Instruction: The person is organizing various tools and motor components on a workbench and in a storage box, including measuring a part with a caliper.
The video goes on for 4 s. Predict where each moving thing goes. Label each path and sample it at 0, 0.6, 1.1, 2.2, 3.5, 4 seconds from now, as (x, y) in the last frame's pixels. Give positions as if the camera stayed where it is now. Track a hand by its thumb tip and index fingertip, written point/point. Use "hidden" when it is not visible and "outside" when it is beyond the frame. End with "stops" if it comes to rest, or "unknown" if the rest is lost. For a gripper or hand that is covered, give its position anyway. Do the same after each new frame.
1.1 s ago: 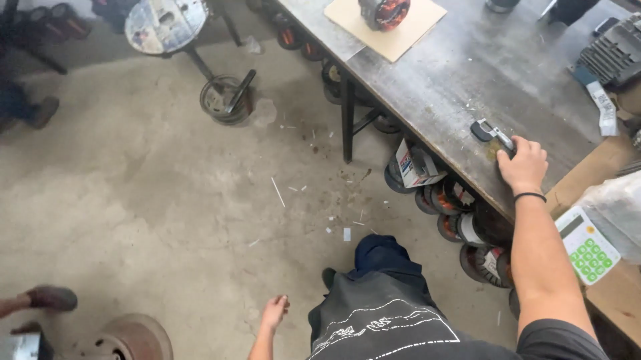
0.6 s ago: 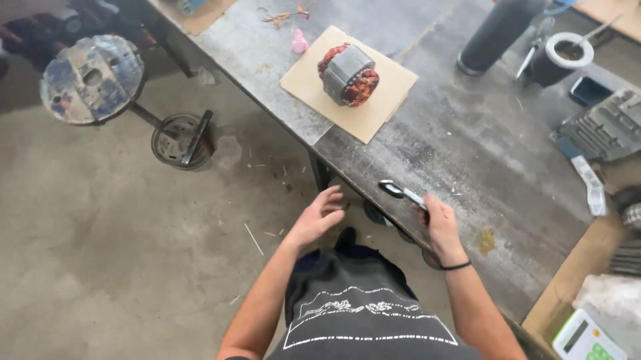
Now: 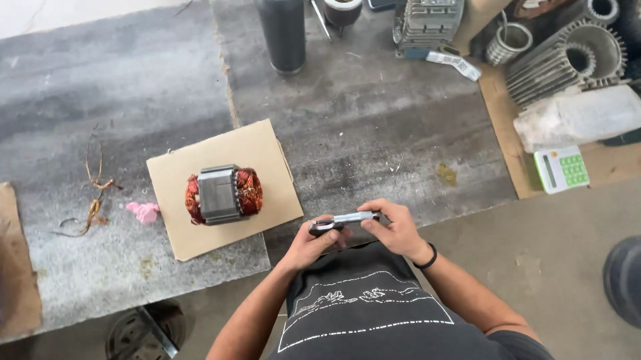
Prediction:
black and silver micrometer: (340, 220) (332, 220) (334, 222) (377, 216) (513, 97) (513, 97)
left hand: (339, 233)/(346, 227) (324, 230)/(337, 228) (326, 235)/(340, 231) (380, 222)/(383, 215) (432, 167)/(434, 166) (154, 226)/(149, 214)
right hand: (362, 222)/(360, 212) (354, 227)/(358, 220) (357, 232)/(359, 235) (412, 206)/(397, 229) (475, 176)/(475, 189) (338, 171)/(333, 172)

